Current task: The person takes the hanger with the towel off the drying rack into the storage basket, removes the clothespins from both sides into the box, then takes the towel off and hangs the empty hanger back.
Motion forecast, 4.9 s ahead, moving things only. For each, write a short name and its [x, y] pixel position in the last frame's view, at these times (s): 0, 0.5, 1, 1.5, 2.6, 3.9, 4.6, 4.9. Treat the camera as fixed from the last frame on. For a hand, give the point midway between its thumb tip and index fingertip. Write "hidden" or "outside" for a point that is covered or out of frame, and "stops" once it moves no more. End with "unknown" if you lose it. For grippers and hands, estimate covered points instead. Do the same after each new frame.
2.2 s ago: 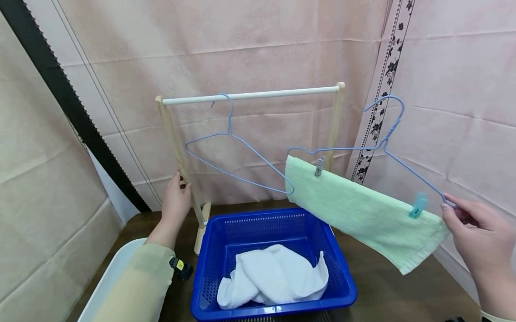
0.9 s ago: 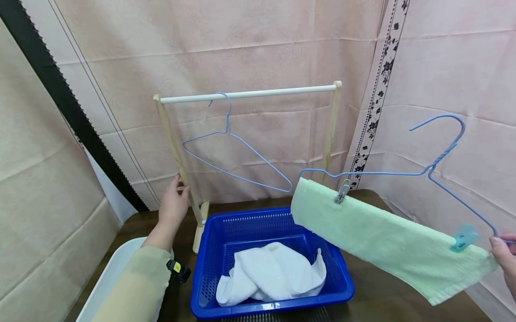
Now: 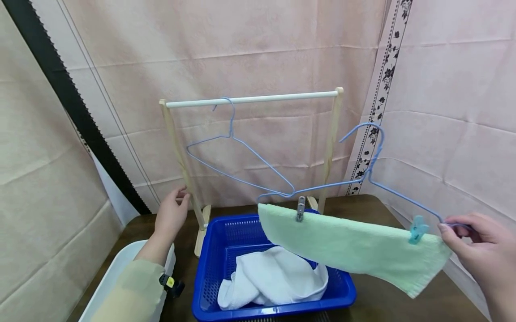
blue wire hanger: [370, 168] [329, 170] [302, 168] [284, 168] [273, 167] stops
light green towel: [355, 245] [321, 242] [299, 239] [285, 237] [277, 239] [276, 242] stops
gray clothespin: [301, 208] [272, 211] [252, 213] [236, 213] [224, 218] [220, 223] [213, 219] [204, 217]
teal clothespin: [418, 230] [377, 219] [351, 212] [333, 208] [321, 210] stops
left hand: [185, 190] [184, 202] [185, 210] [203, 218] [222, 215] [215, 218] [203, 213] [194, 213]
right hand: [442, 226] [398, 214] [367, 206] [348, 202] [335, 203] stops

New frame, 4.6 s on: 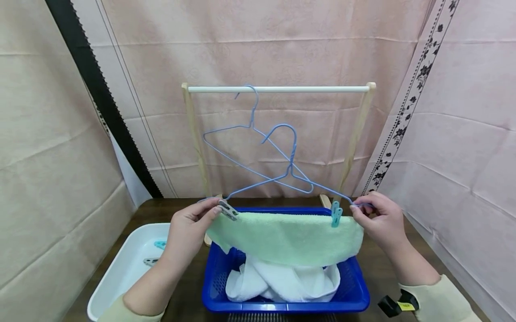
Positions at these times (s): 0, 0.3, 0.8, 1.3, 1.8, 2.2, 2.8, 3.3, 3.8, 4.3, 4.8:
gray clothespin: [228, 210] [220, 207] [192, 215] [176, 227] [163, 254] [154, 272] [149, 279] hidden hidden hidden hidden
left hand: [219, 203] [210, 202] [186, 210] [179, 227] [169, 252] [158, 271] [148, 281] [152, 274] [158, 269] [184, 253] [208, 244]

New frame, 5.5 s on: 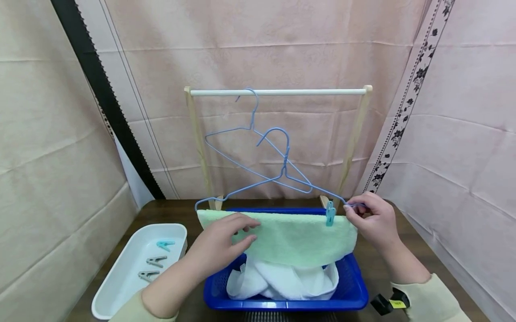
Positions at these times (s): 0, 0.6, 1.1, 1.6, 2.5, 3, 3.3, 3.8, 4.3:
light green towel: [285, 240] [294, 243] [300, 249] [304, 254] stops
teal clothespin: [331, 213] [330, 214] [330, 213] [328, 214] [328, 214] [329, 219] [327, 223] [327, 218] [327, 212]
left hand: [256, 232] [287, 221] [306, 217] [322, 213] [329, 212] [330, 217] [329, 218] [327, 214] [325, 208]

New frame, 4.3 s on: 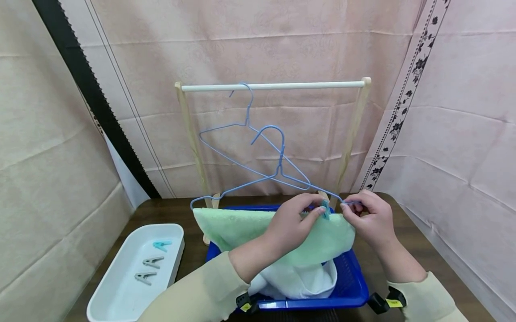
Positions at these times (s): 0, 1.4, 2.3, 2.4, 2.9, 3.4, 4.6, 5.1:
light green towel: [306, 252] [290, 238] [283, 236] [283, 235] [281, 236] stops
teal clothespin: [326, 209] [280, 214] [259, 223] [257, 224] [238, 234] [216, 248] [172, 267] [148, 275]
left hand: [324, 205] [280, 213] [259, 222] [257, 223] [240, 234] [220, 247] [177, 267] [154, 275]

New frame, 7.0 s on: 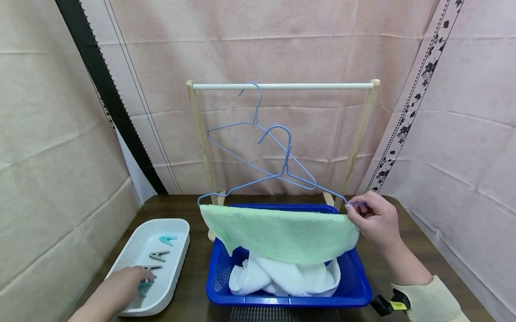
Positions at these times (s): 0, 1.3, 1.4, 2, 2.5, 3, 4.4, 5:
left hand: [143, 287] [164, 244] [169, 237] [201, 213] [200, 207] [205, 210] [221, 225] [229, 237]

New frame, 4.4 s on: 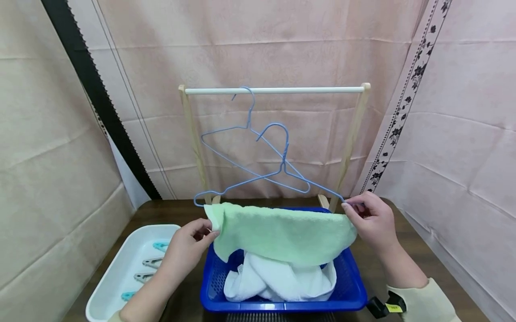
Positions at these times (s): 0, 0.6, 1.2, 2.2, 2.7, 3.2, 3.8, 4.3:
left hand: [215, 231] [223, 243] [228, 249] [230, 258] [231, 263] [231, 266] [233, 272] [233, 275]

